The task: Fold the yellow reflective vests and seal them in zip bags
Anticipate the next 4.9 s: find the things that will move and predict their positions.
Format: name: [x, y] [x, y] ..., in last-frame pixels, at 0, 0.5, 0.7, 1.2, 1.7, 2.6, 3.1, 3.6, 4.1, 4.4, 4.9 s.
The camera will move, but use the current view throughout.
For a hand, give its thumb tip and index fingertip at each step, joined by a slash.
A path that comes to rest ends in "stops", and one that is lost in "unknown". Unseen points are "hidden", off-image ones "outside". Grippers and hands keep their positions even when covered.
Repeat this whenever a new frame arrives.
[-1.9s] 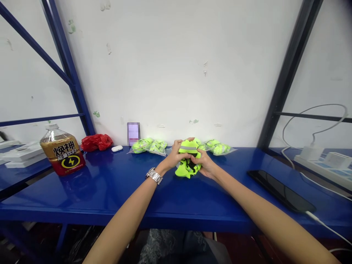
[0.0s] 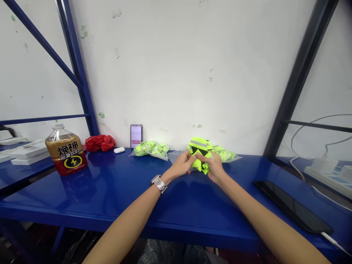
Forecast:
yellow reflective vest: [200, 155] [203, 155] [197, 161] [199, 162] [200, 166] [200, 174] [199, 176] [195, 175] [196, 168] [196, 163] [196, 160]
clear zip bag: [178, 158] [182, 160] [179, 157] [179, 153] [174, 155] [170, 157] [168, 158] [169, 160] [179, 149] [192, 146] [191, 144]
left hand: [196, 155]/[191, 161] [185, 161]/[184, 163] [180, 154]/[181, 156] [190, 159]/[188, 160] [184, 168]/[188, 148] [186, 176]/[197, 164] [181, 178]/[199, 159] [181, 178]/[198, 161] [181, 171]/[193, 162] [187, 162]/[185, 162] [182, 160]/[186, 163]
right hand: [197, 156]/[201, 150] [200, 158]/[201, 151] [196, 164]/[197, 157] [197, 165]/[200, 162] unknown

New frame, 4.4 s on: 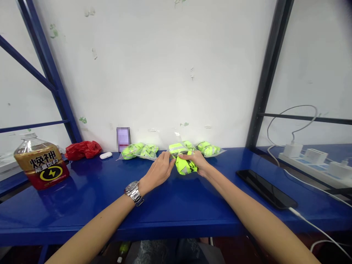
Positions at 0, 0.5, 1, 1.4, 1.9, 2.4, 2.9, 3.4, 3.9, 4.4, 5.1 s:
yellow reflective vest: [183, 160] [182, 157] [183, 157] [186, 155] [184, 156] [181, 158] [180, 169] [179, 175] [176, 173] [177, 176] [175, 176]
clear zip bag: [175, 144] [175, 142] [168, 143] [176, 141] [168, 143] [160, 151] [155, 163] [156, 167] [155, 166] [162, 168] [160, 170]
left hand: [174, 160]/[172, 160] [170, 159]/[173, 162] [176, 163]/[176, 167] [172, 157]/[174, 151] [170, 158]/[170, 160] [177, 168]/[176, 172] [171, 174]/[173, 154] [176, 176]/[178, 167] [169, 169]/[176, 159] [173, 171]/[183, 159] [178, 174]/[179, 162]
right hand: [179, 157]/[180, 152] [179, 153]/[181, 151] [181, 153]/[183, 151] [184, 149]/[182, 150] [182, 151]/[179, 152] [181, 152]/[182, 153] [175, 166]/[180, 160] [174, 173]/[176, 150] [173, 167]/[178, 150] [175, 164]/[178, 162] [174, 170]/[177, 166]

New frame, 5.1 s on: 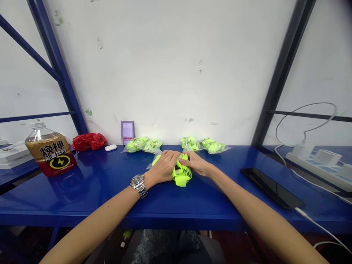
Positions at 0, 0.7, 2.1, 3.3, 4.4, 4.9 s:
yellow reflective vest: [178, 171] [179, 166] [179, 169] [173, 163] [165, 166] [168, 163]
clear zip bag: [164, 164] [175, 160] [168, 164] [163, 163] [164, 166] [167, 163]
left hand: [181, 168]/[182, 157] [182, 170]/[176, 143] [183, 173]/[182, 145] [180, 173]/[182, 156] [182, 176]/[185, 159] [183, 172]/[179, 143]
right hand: [177, 164]/[180, 160] [185, 151]/[184, 156] unknown

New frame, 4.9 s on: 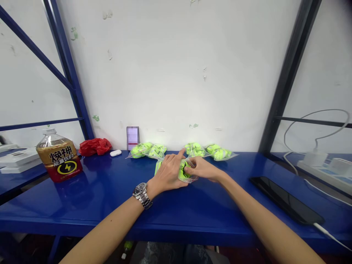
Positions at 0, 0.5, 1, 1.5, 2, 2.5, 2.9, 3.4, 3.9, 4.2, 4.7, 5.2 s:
yellow reflective vest: [175, 170] [170, 173] [173, 170] [181, 159] [171, 167] [168, 171] [182, 166] [181, 165] [183, 171] [183, 173] [184, 171] [186, 180]
clear zip bag: [174, 170] [170, 173] [173, 170] [181, 158] [171, 166] [167, 169] [182, 164] [181, 164] [183, 169] [183, 171] [184, 169] [189, 180]
left hand: [190, 179]/[186, 150] [191, 182]/[194, 154] [191, 178]/[197, 153] [192, 165]/[185, 143] [179, 153]/[171, 148] [173, 143]/[167, 147] [172, 149]/[171, 150] [167, 147]/[165, 149] [176, 154]/[172, 153] [177, 159]/[173, 156] [185, 194]/[185, 160] [182, 199]/[184, 169]
right hand: [185, 171]/[186, 171] [179, 170]/[181, 170] [179, 167]/[180, 168] [193, 154]/[193, 150] [189, 157]/[183, 155] [187, 162]/[184, 155] [193, 154]/[194, 150] [196, 149]/[197, 150] [186, 174]/[184, 152] [180, 177]/[182, 158] [184, 179]/[183, 157] [212, 195]/[195, 172]

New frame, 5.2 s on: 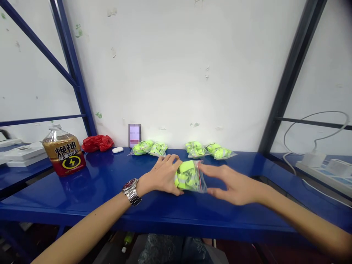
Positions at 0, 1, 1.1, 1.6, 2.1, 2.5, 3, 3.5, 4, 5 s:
yellow reflective vest: [186, 177] [179, 183] [176, 183] [171, 180] [170, 179] [169, 179] [169, 178] [167, 175] [178, 174] [180, 165]
clear zip bag: [189, 177] [185, 186] [182, 185] [173, 183] [174, 183] [171, 182] [170, 181] [168, 178] [179, 174] [180, 163]
left hand: [182, 195]/[184, 166] [198, 211]/[200, 185] [200, 212]/[201, 189] [199, 201]/[203, 189] [201, 206]/[205, 173] [196, 201]/[205, 186] [192, 192]/[207, 183] [194, 192]/[204, 177] [181, 179]/[178, 177] [167, 143]/[164, 146]
right hand: [211, 191]/[195, 169] [214, 214]/[202, 209] [212, 217]/[208, 215] [188, 221]/[184, 208] [203, 216]/[192, 190] [190, 226]/[196, 214] [182, 219]/[172, 195] [185, 210]/[178, 193] [197, 181]/[189, 170] [198, 146]/[196, 145]

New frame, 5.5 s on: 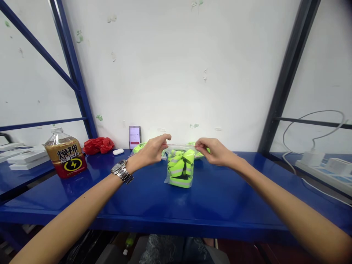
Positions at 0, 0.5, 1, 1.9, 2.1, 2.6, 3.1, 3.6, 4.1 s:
left hand: [166, 146]/[170, 141] [169, 151]/[168, 152] [170, 150]/[168, 151] [172, 152]/[172, 152] [173, 151]/[171, 152] [171, 152]/[170, 153] [175, 152]/[171, 153] [172, 152]/[170, 153] [172, 152]/[170, 153]
right hand: [199, 149]/[198, 152] [195, 151]/[194, 153] [198, 149]/[195, 152] [195, 153]/[195, 155] [192, 152]/[191, 152] [195, 152]/[193, 155] stops

